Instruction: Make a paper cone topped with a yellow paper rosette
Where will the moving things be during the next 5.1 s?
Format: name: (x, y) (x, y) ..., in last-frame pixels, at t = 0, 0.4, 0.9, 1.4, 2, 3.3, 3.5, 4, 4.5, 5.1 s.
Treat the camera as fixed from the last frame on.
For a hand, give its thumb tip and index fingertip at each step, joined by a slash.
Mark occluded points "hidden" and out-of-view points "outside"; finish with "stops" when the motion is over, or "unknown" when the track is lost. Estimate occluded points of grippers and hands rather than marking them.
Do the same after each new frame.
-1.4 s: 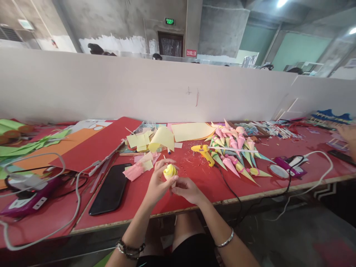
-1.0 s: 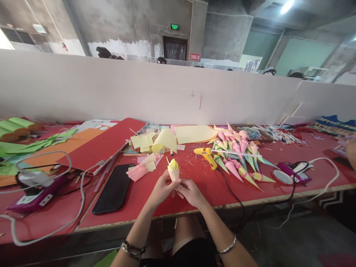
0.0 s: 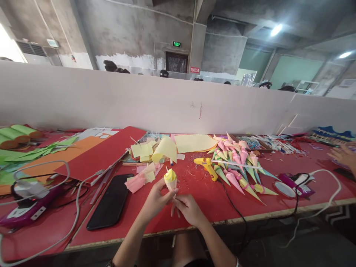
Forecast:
paper cone with yellow rosette: (171, 182) (168, 179) (175, 174) (177, 174) (177, 175) (179, 203) (179, 202) (175, 200) (173, 203) (172, 192)
left hand: (176, 187)/(177, 185) (177, 185)/(175, 186) (154, 184)/(156, 197) (163, 181)/(163, 195) (183, 190)/(183, 197) (176, 199)/(179, 200) (175, 201)/(179, 202) (177, 201)/(180, 201) (175, 200)/(178, 201) (178, 200)/(180, 203)
right hand: (173, 199)/(165, 207) (172, 198)/(164, 204) (177, 193)/(168, 196) (178, 192)/(168, 197) (178, 193)/(173, 208) (173, 214)/(170, 196) (172, 214)/(171, 195) (173, 211)/(176, 180) (173, 209)/(171, 185) (174, 213)/(177, 179)

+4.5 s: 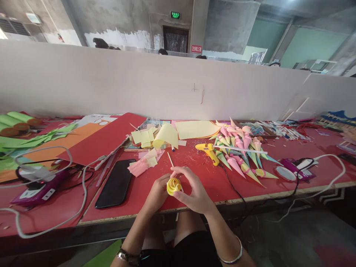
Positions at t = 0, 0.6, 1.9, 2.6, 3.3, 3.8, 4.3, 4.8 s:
paper cone with yellow rosette: (174, 186) (173, 176) (181, 169) (183, 166) (185, 164) (186, 164) (184, 166) (173, 172)
left hand: (175, 183)/(179, 184) (179, 183)/(181, 186) (183, 185)/(181, 196) (185, 185)/(182, 196) (185, 184)/(183, 197) (185, 184)/(182, 197) (182, 185)/(181, 191) (184, 175)/(184, 166)
right hand: (173, 193)/(171, 170) (175, 196)/(177, 164) (181, 182)/(180, 183) (182, 180)/(177, 181) (182, 180)/(178, 183) (183, 179)/(179, 182) (181, 180)/(178, 185) (176, 185)/(171, 183)

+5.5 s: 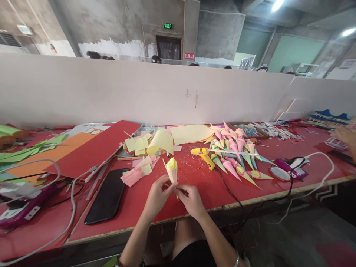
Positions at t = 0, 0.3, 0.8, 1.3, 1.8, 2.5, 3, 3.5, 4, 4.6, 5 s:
paper cone with yellow rosette: (172, 171) (172, 169) (175, 171) (177, 168) (180, 166) (186, 163) (178, 174) (173, 177) (176, 175) (177, 176) (177, 179)
wooden stick: (166, 167) (166, 167) (166, 167) (166, 167) (166, 167) (164, 176) (161, 176) (161, 177) (163, 184) stops
pink tissue paper: (134, 175) (134, 175) (134, 175) (134, 175) (134, 175) (134, 175) (134, 175) (134, 175) (141, 166) (150, 179) (158, 177)
small pale yellow paper strip: (146, 169) (146, 169) (146, 169) (146, 169) (146, 169) (146, 169) (146, 169) (146, 169) (146, 169) (133, 177) (135, 180)
left hand: (176, 183)/(176, 186) (179, 180)/(177, 186) (182, 184)/(183, 185) (184, 180)/(183, 184) (186, 177)/(185, 182) (172, 193)/(176, 189) (167, 196)/(173, 191) (161, 207)/(171, 193) (143, 175)/(139, 165) (153, 184)/(151, 177) (165, 180)/(161, 170)
right hand: (174, 189)/(170, 193) (180, 186)/(175, 194) (182, 186)/(179, 193) (183, 187)/(181, 193) (185, 185)/(183, 193) (194, 183)/(194, 194) (190, 186)/(191, 196) (186, 190)/(189, 198) (187, 191)/(189, 199) (186, 188)/(190, 197) (188, 188)/(189, 195)

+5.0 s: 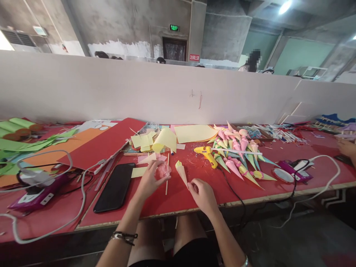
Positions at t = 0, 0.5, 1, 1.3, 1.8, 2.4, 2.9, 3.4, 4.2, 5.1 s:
pink tissue paper: (163, 171) (169, 179) (172, 164) (167, 153) (163, 158) (164, 160) (165, 162) (164, 158) (164, 152) hidden
left hand: (169, 175)/(165, 165) (175, 182)/(170, 167) (178, 168)/(177, 151) (165, 150)/(166, 140) (162, 148)/(162, 150) (160, 149)/(162, 149) (160, 150)/(161, 147) (153, 147)/(154, 144) (166, 151)/(167, 148) (173, 147)/(183, 146)
right hand: (191, 183)/(192, 190) (176, 176)/(169, 174) (172, 168)/(169, 166) (169, 152)/(167, 152) (165, 157)/(162, 153) (165, 160)/(163, 159) (163, 166)/(165, 166) (171, 155)/(172, 157) (169, 157)/(160, 152) (167, 157)/(162, 144)

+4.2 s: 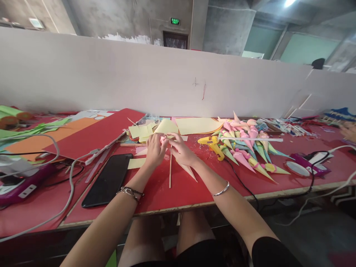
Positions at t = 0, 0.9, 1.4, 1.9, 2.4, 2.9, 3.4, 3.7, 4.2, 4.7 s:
pink tissue paper: (164, 140) hidden hidden hidden hidden hidden (176, 134) (181, 136) (177, 136) (176, 134)
left hand: (166, 140)/(167, 137) (174, 135)/(186, 134) unknown
right hand: (169, 146)/(159, 141) (168, 145)/(161, 130) unknown

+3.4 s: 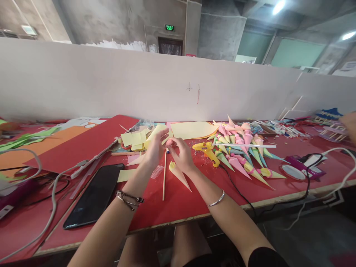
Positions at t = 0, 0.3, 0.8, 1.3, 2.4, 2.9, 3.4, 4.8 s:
left hand: (161, 131)/(168, 130) (173, 142)/(175, 144) (170, 141)/(171, 149) (155, 134)/(155, 147) (158, 137)/(162, 141) (176, 148)/(175, 151) (160, 137)/(160, 142) (157, 138)/(159, 143)
right hand: (169, 147)/(166, 142) (172, 144)/(173, 141) (169, 146)/(167, 145) (173, 144)/(168, 143) (170, 146)/(172, 151) (170, 148)/(166, 146) (170, 147)/(165, 148) (169, 149)/(168, 150)

